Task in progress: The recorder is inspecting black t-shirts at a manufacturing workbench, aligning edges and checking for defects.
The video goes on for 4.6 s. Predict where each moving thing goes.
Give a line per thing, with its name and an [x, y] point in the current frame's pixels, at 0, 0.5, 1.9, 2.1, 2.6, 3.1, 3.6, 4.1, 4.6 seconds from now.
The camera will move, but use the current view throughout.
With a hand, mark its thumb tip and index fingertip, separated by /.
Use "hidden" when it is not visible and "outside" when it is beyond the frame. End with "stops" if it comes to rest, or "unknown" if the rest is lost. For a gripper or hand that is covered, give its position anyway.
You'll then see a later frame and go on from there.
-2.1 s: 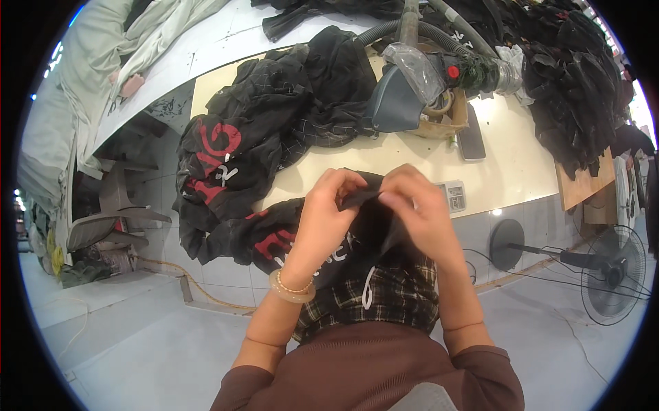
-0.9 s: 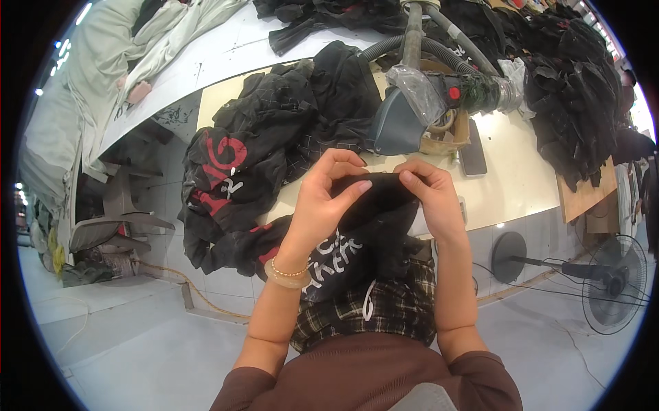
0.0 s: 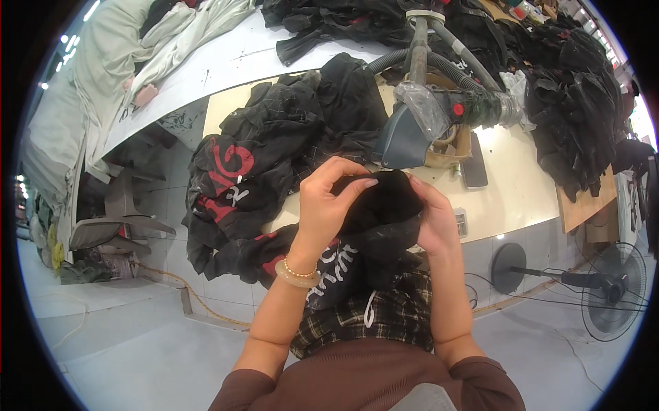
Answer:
left hand: [368, 183]/[362, 175] [372, 173]/[362, 174] [382, 171]/[370, 174] [380, 170]/[368, 173] [378, 207]/[369, 188] [371, 183]/[367, 175] [377, 190]/[376, 182] [373, 174]/[376, 167] [382, 204]/[377, 191]
right hand: [415, 179]/[393, 174] [416, 186]/[391, 170] [433, 199]/[399, 178] [429, 199]/[398, 178] [414, 191]/[407, 186] [407, 185]/[397, 177] [416, 187]/[406, 178] [414, 182]/[400, 175] [410, 195]/[419, 190]

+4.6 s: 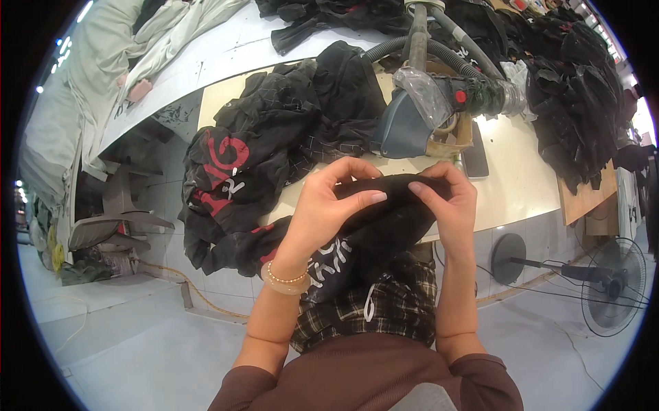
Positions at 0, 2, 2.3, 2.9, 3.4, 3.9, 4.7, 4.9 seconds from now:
left hand: [381, 196]/[376, 182] [370, 187]/[362, 183] [426, 323]/[431, 310] [345, 190]/[332, 187] [323, 239]/[311, 233] [328, 243]/[322, 242] [354, 247]/[344, 247] [358, 240]/[350, 232]
right hand: [410, 186]/[420, 182] [413, 182]/[427, 186] [458, 179]/[463, 178] [421, 179]/[426, 176] [465, 216]/[463, 209] [457, 183]/[455, 184] [373, 241]/[378, 219] [369, 225]/[375, 216]

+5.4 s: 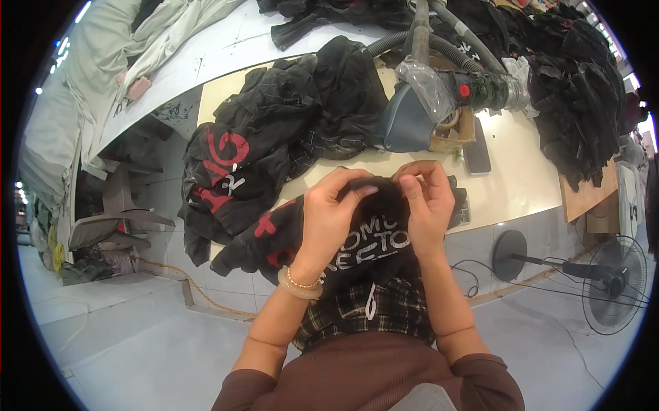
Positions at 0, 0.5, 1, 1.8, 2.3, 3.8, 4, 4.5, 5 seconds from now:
left hand: [368, 190]/[367, 177] [371, 162]/[370, 154] [374, 160]/[374, 153] [359, 218]/[332, 170] [353, 217]/[354, 180] [377, 200]/[375, 200] [379, 192]/[378, 196] [373, 178]/[377, 170] [375, 159]/[379, 152]
right hand: [397, 176]/[402, 177] [383, 183]/[398, 187] [382, 187]/[399, 192] [394, 204]/[395, 193] [390, 210]/[390, 200] [401, 196]/[399, 182] [389, 196]/[391, 190] [390, 174]/[395, 170] [396, 165]/[387, 155]

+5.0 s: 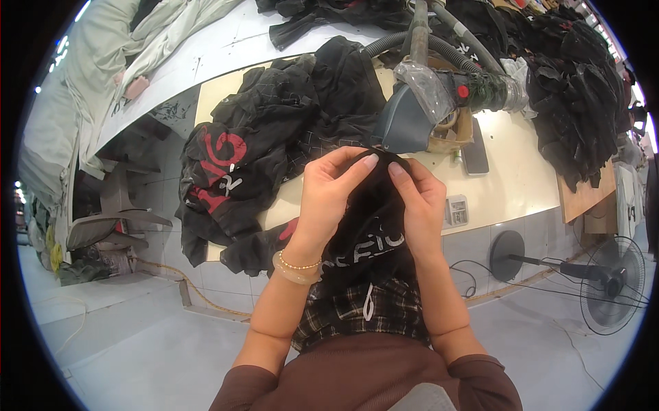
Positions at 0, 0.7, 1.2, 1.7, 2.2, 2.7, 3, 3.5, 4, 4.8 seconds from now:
left hand: [371, 160]/[376, 153] [372, 162]/[377, 153] [375, 203]/[366, 190] [369, 207]/[367, 192] [377, 208]/[374, 188] [381, 203]/[376, 178] [377, 199]/[373, 177] [375, 199]/[371, 181] [376, 195]/[370, 180] [374, 172]/[371, 160]
right hand: [393, 166]/[383, 156] [396, 166]/[386, 168] [392, 200]/[396, 182] [380, 213]/[387, 197] [397, 184]/[401, 184] [396, 183]/[399, 178] [390, 193]/[392, 188] [400, 184]/[397, 186] [400, 178]/[397, 185] [384, 176]/[386, 168]

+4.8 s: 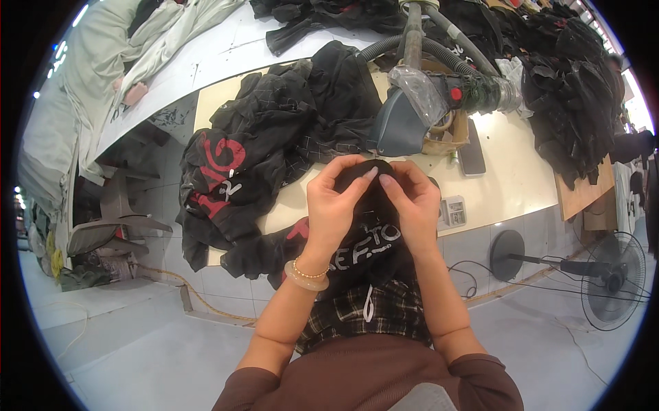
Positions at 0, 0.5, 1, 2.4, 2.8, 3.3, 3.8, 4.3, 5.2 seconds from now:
black t-shirt with white and red lettering: [358, 240] [360, 237] [362, 236] [358, 237] [356, 238] [359, 244] [347, 248] [354, 247] [352, 238]
left hand: [371, 175]/[368, 164] [369, 167]/[365, 159] [371, 168]/[368, 159] [375, 164]/[381, 163] [376, 169]/[381, 166] [368, 206]/[370, 179] [334, 243]/[331, 246] [339, 221]/[350, 224] [323, 208]/[333, 207]
right hand: [381, 178]/[383, 171] [380, 170]/[382, 164] [383, 171]/[386, 167] [414, 172]/[404, 167] [413, 175]/[406, 171] [397, 193]/[392, 200] [368, 247]/[371, 242] [437, 209]/[442, 207] unknown

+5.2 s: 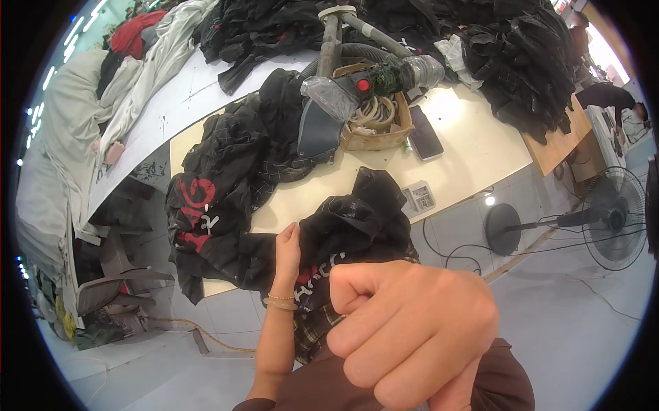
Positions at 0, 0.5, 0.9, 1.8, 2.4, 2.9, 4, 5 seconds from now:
black t-shirt with white and red lettering: [332, 247] [332, 247] [333, 246] [325, 247] [316, 254] [318, 249] [318, 245] [322, 238]
left hand: [298, 224]/[307, 222] [298, 224]/[306, 222] [298, 225]/[309, 223] [296, 225]/[308, 223] [329, 223]/[331, 209] [330, 217]/[310, 193] [318, 193]/[313, 184] [316, 169]/[305, 169]
right hand: outside/[442, 380] outside/[438, 374] outside/[404, 387] [378, 368]/[373, 360] [337, 198]/[339, 196] [338, 188]/[344, 188] [327, 200]/[331, 187] [326, 175]/[335, 171]

